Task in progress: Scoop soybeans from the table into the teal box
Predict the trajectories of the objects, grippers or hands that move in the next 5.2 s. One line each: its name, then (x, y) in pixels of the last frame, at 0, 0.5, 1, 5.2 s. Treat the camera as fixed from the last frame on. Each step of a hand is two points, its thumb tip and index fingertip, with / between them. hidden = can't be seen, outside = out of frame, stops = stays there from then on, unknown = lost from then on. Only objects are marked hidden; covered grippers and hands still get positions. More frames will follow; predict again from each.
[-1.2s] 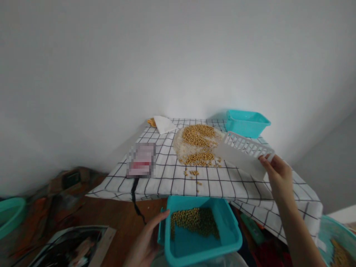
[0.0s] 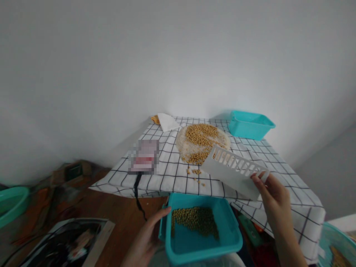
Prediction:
white slotted plastic scraper: (234, 172) (220, 169) (211, 170) (307, 154)
teal box with handles: (202, 227) (197, 225) (192, 223) (252, 231)
right hand: (253, 180)/(250, 178) (239, 174)/(236, 174) (231, 173)/(227, 176) (327, 168)/(330, 175)

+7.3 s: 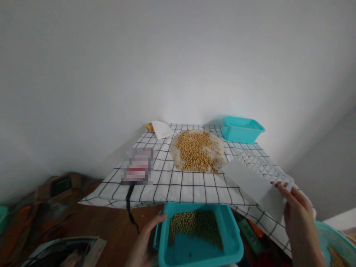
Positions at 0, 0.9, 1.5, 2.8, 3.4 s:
white slotted plastic scraper: (258, 182) (250, 182) (254, 178) (247, 181) (244, 182)
teal box with handles: (199, 234) (202, 237) (205, 238) stops
right hand: (277, 185)/(276, 182) (269, 182)/(266, 180) (274, 183)/(270, 179) (267, 184)/(264, 181) (265, 183)/(262, 181)

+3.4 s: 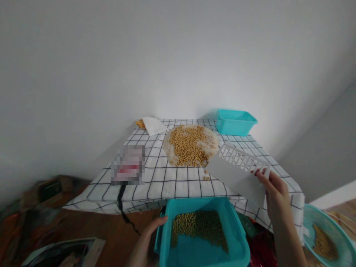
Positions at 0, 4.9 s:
white slotted plastic scraper: (238, 174) (260, 190)
teal box with handles: (202, 233) (209, 230)
left hand: (167, 218)/(170, 217) (174, 214)/(175, 213)
right hand: (258, 174)/(255, 172) (278, 190)/(274, 186)

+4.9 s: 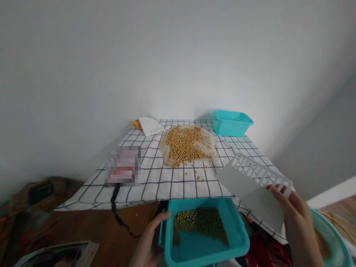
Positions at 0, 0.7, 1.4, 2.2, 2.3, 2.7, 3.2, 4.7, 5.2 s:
white slotted plastic scraper: (255, 190) (234, 174) (248, 184) (233, 191) (233, 189) (221, 185) (230, 177) (224, 169) (218, 153)
teal box with handles: (204, 231) (200, 229) (206, 230) (205, 231) (204, 229) (191, 227) (189, 227) (185, 228) (189, 228)
left hand: (169, 215)/(170, 214) (161, 219)/(163, 216) (166, 214)/(172, 213) (165, 215)/(170, 216) (165, 215)/(169, 215) (157, 213)/(159, 215) (151, 215)/(153, 217) (143, 217)/(150, 219) unknown
right hand: (272, 190)/(268, 187) (249, 174)/(246, 173) (263, 184)/(263, 184) (247, 195)/(244, 195) (246, 193)/(244, 193) (236, 180)/(233, 180) (243, 177)/(241, 176) (238, 165)/(236, 166) (230, 154)/(227, 152)

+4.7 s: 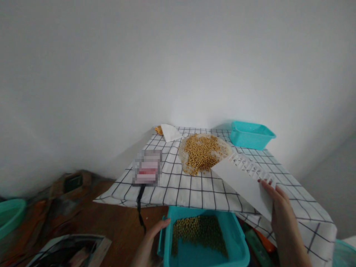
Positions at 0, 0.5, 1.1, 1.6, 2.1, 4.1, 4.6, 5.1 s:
white slotted plastic scraper: (245, 182) (238, 165) (240, 168) (277, 191) hidden (246, 192) (241, 192) (237, 190)
teal box with handles: (204, 238) (208, 239) (213, 240) (216, 243) (222, 243) hidden (207, 242) (207, 242)
right hand: (260, 180)/(257, 180) (252, 167)/(248, 164) (256, 169)/(255, 167) (298, 197)/(297, 199) unknown

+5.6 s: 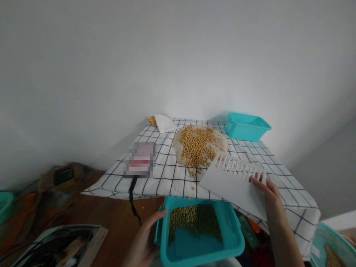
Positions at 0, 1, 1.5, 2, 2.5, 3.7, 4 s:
white slotted plastic scraper: (234, 182) (230, 179) (228, 176) (228, 175) (225, 173) (215, 176) (217, 183)
teal box with handles: (200, 230) (204, 229) (203, 230) (203, 230) (201, 229) (193, 229) (194, 229)
left hand: (167, 211)/(170, 210) (168, 211)/(173, 212) (167, 210)/(170, 212) (166, 213)/(170, 210) (168, 210)/(170, 211) (163, 207)/(161, 212) (162, 208)/(162, 210)
right hand: (252, 179)/(250, 180) (247, 176)/(242, 177) (245, 176)/(241, 178) (244, 176)/(240, 178) (242, 175)/(238, 176) (231, 174)/(229, 177) (233, 178)/(231, 181)

